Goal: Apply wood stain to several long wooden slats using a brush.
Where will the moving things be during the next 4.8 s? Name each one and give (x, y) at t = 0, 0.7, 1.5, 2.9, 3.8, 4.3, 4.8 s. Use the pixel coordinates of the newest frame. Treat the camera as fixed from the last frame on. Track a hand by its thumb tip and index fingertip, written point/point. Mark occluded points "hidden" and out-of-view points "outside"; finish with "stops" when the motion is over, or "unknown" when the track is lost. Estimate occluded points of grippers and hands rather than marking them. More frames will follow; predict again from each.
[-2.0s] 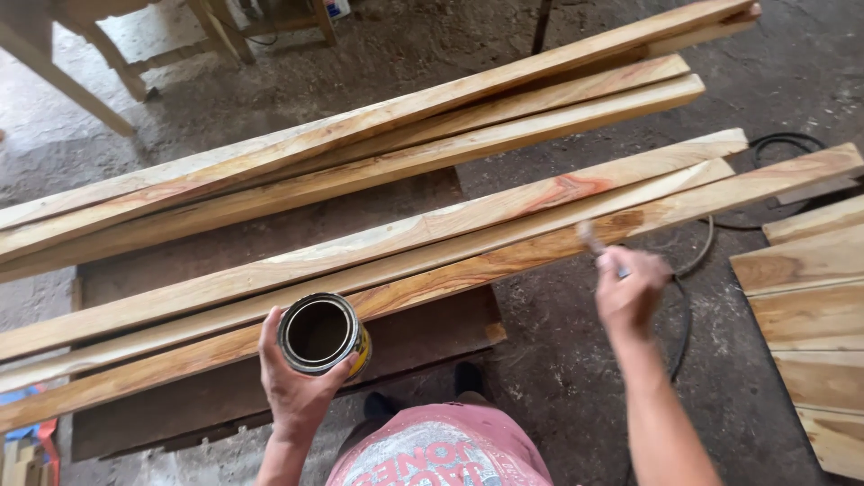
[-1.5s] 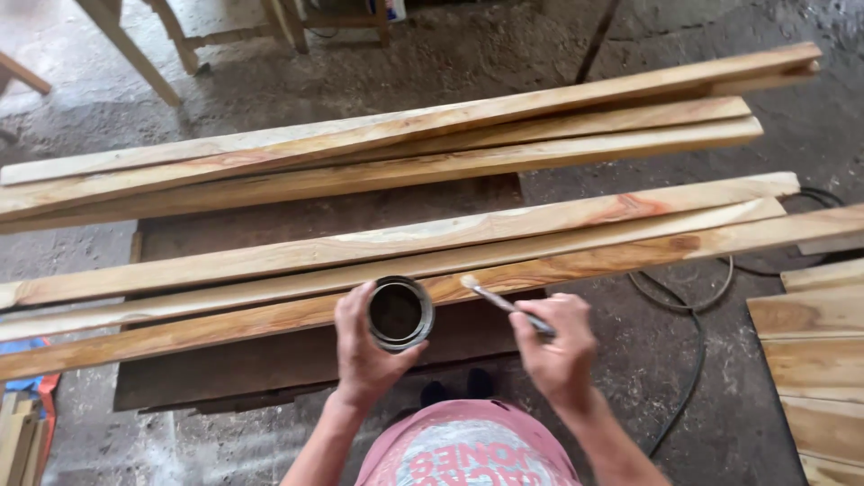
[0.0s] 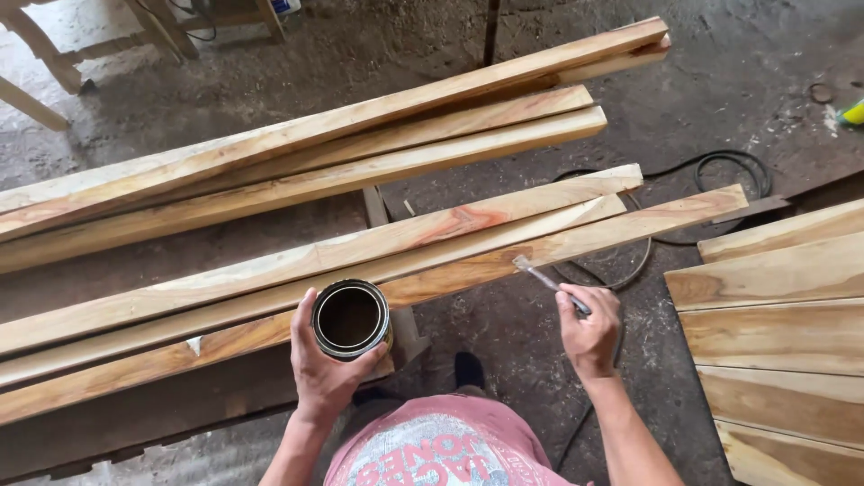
open can of wood stain: (351, 320) (399, 313) (445, 307) (446, 316) (449, 302) (451, 306) (462, 309)
small paintbrush: (551, 283) (624, 269) (483, 314) (626, 266) (566, 282) (632, 257) (487, 320)
left hand: (378, 347)/(306, 295) (424, 342)/(361, 283) (464, 338)/(430, 274) (464, 350)/(420, 281) (467, 333)/(420, 270) (469, 335)/(422, 271) (483, 339)/(448, 277)
right hand: (565, 295)/(568, 289) (622, 276)/(622, 274) (478, 323)/(479, 314) (633, 273)/(632, 271) (577, 296)/(575, 292) (650, 257)/(653, 257) (473, 322)/(475, 313)

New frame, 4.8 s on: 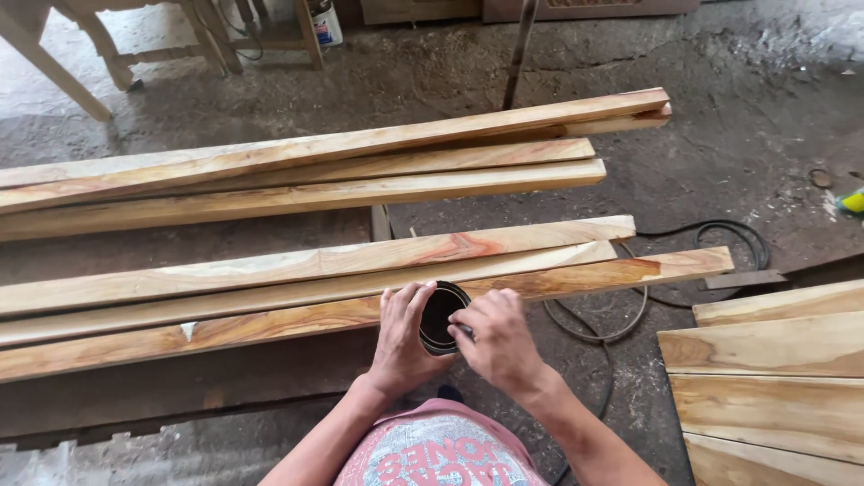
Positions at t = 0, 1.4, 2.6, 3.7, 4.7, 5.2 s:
open can of wood stain: (440, 317) (410, 309) (348, 328) outside outside outside
small paintbrush: (462, 329) (669, 277) (615, 275) outside outside outside
long wooden slat: (300, 321) (300, 321) (300, 321) (191, 344) (243, 336) (165, 343)
left hand: (459, 350)/(429, 284) (428, 342)/(388, 274) (371, 355)/(308, 302) outside outside outside
right hand: (449, 331)/(452, 322) (687, 282)/(689, 278) (625, 285)/(636, 291) (129, 388)/(129, 349) (224, 343)/(224, 291) outside

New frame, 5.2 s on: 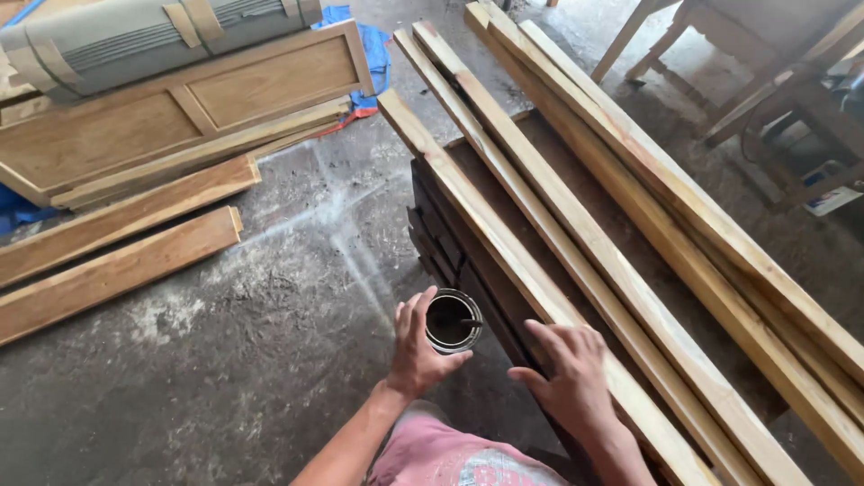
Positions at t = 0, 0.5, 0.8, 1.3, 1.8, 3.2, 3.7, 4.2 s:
open can of wood stain: (451, 320) (442, 284) (404, 234) (410, 140) (382, 84) (315, 67) (308, 64) (323, 68)
small paintbrush: (466, 323) (458, 284) (422, 224) (475, 184) (464, 164) (390, 71) (371, 65) (394, 83)
left hand: (467, 358)/(430, 293) (460, 313)/(431, 251) (418, 266)/(398, 203) (418, 169)/(401, 104) (384, 115)/(374, 56) (315, 91)/(312, 43) (310, 89)/(306, 40) (323, 92)/(320, 44)
right hand: (510, 375)/(533, 321) (455, 291)/(458, 277) (418, 227)/(425, 219) (488, 192)/(495, 188) (467, 168)/(472, 168) (388, 75)/(393, 72) (369, 73)/(374, 67) (392, 88)/(396, 84)

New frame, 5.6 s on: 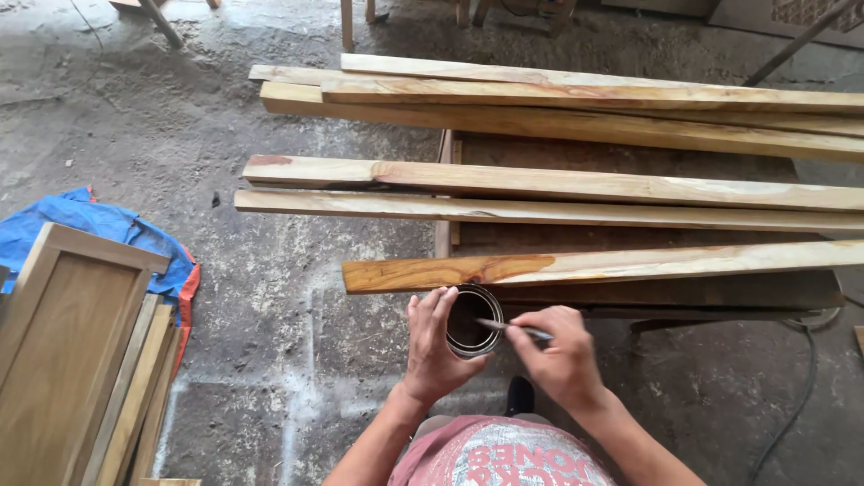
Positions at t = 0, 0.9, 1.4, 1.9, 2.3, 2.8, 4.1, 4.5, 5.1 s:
open can of wood stain: (471, 321) (444, 302) (422, 317) (445, 313) (478, 311) (550, 303) (729, 292) (739, 267) (699, 253)
small paintbrush: (513, 329) (535, 301) (665, 284) (681, 273) (648, 293) (650, 275) (786, 304) (813, 297) (769, 281)
left hand: (487, 352)/(453, 293) (467, 331)/(417, 273) (450, 343)/(390, 290) (472, 340)/(414, 285) (501, 338)/(447, 280) (570, 333)/(522, 270) (725, 331)/(738, 257) (732, 306)/(744, 230) (710, 286)/(684, 219)
right hand: (506, 338)/(513, 332) (539, 313)/(539, 305) (669, 288)/(669, 288) (688, 280)/(688, 277) (653, 304)/(654, 298) (656, 283)/(659, 276) (768, 302)/(776, 297) (849, 306)/(842, 301) (780, 289)/(777, 286)

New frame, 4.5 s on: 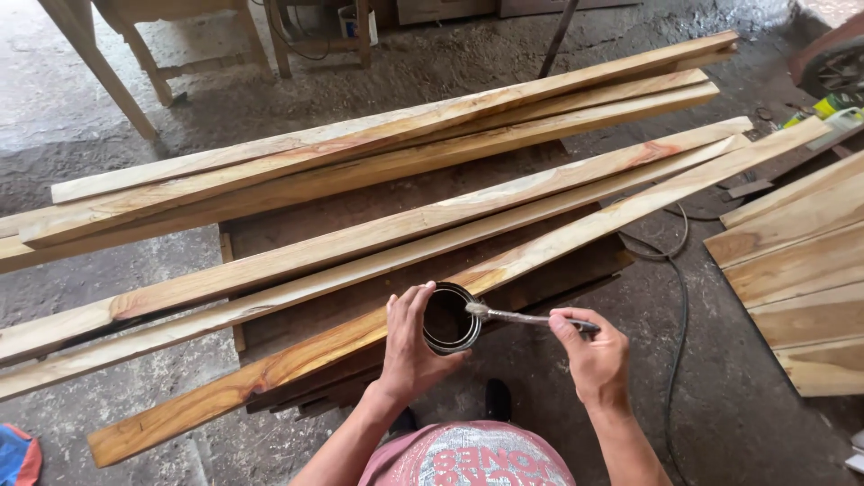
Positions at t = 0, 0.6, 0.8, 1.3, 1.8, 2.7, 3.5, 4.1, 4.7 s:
open can of wood stain: (448, 319) (409, 317) (391, 329) (372, 338) (386, 326) (490, 292) (581, 268) (594, 235) (608, 237)
small paintbrush: (529, 319) (523, 294) (531, 290) (464, 310) (619, 235) (635, 243) (615, 267) (672, 243) (738, 199)
left hand: (464, 353)/(431, 285) (436, 342)/(376, 292) (417, 350)/(350, 307) (401, 354)/(327, 317) (411, 344)/(343, 300) (513, 310)/(457, 266) (588, 297)/(576, 235) (602, 263)/(584, 200) (628, 257)/(575, 217)
right hand: (554, 321)/(554, 314) (532, 300)/(533, 296) (543, 296)/(544, 292) (477, 316)/(477, 309) (623, 243)/(624, 239) (646, 250)/(648, 245) (603, 270)/(605, 257) (695, 243)/(689, 238) (741, 206)/(742, 203)

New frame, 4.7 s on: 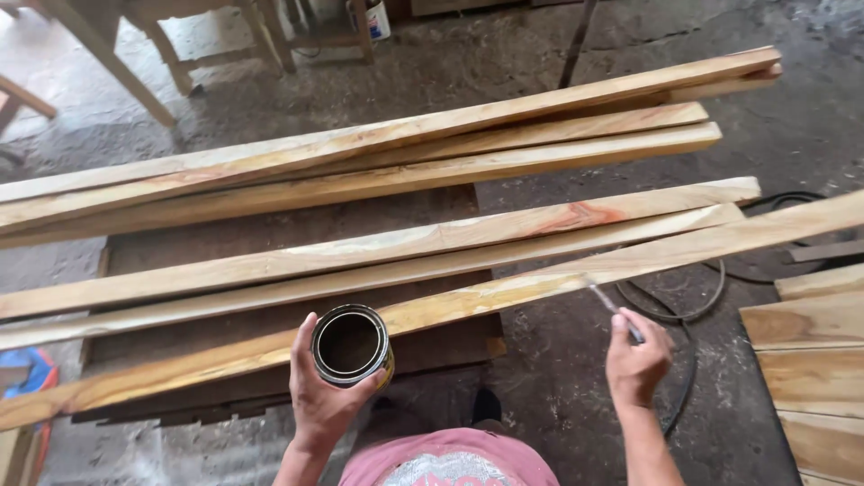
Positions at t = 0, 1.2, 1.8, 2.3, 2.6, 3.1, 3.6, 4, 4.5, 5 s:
open can of wood stain: (352, 346) (342, 353) (371, 346) (440, 349) (446, 326) (460, 307) (431, 319) (395, 329) (377, 324) (360, 312)
small paintbrush: (613, 308) (544, 305) (571, 323) (458, 362) (522, 339) (651, 301) (636, 291) (504, 306) (529, 315) (633, 285)
left hand: (378, 372)/(308, 317) (371, 376)/(300, 329) (395, 372)/(338, 317) (462, 382)/(431, 319) (465, 360)/(424, 292) (477, 339)/(435, 270) (455, 351)/(403, 287) (421, 356)/(359, 299) (404, 352)/(347, 295) (386, 337)/(328, 282)
right hand: (613, 319)/(617, 314) (551, 314)/(553, 312) (583, 334)/(586, 329) (448, 364)/(451, 351) (541, 350)/(543, 345) (662, 304)/(664, 298) (648, 297)/(647, 294) (513, 313)/(514, 308) (531, 325)/(533, 319) (640, 291)/(646, 286)

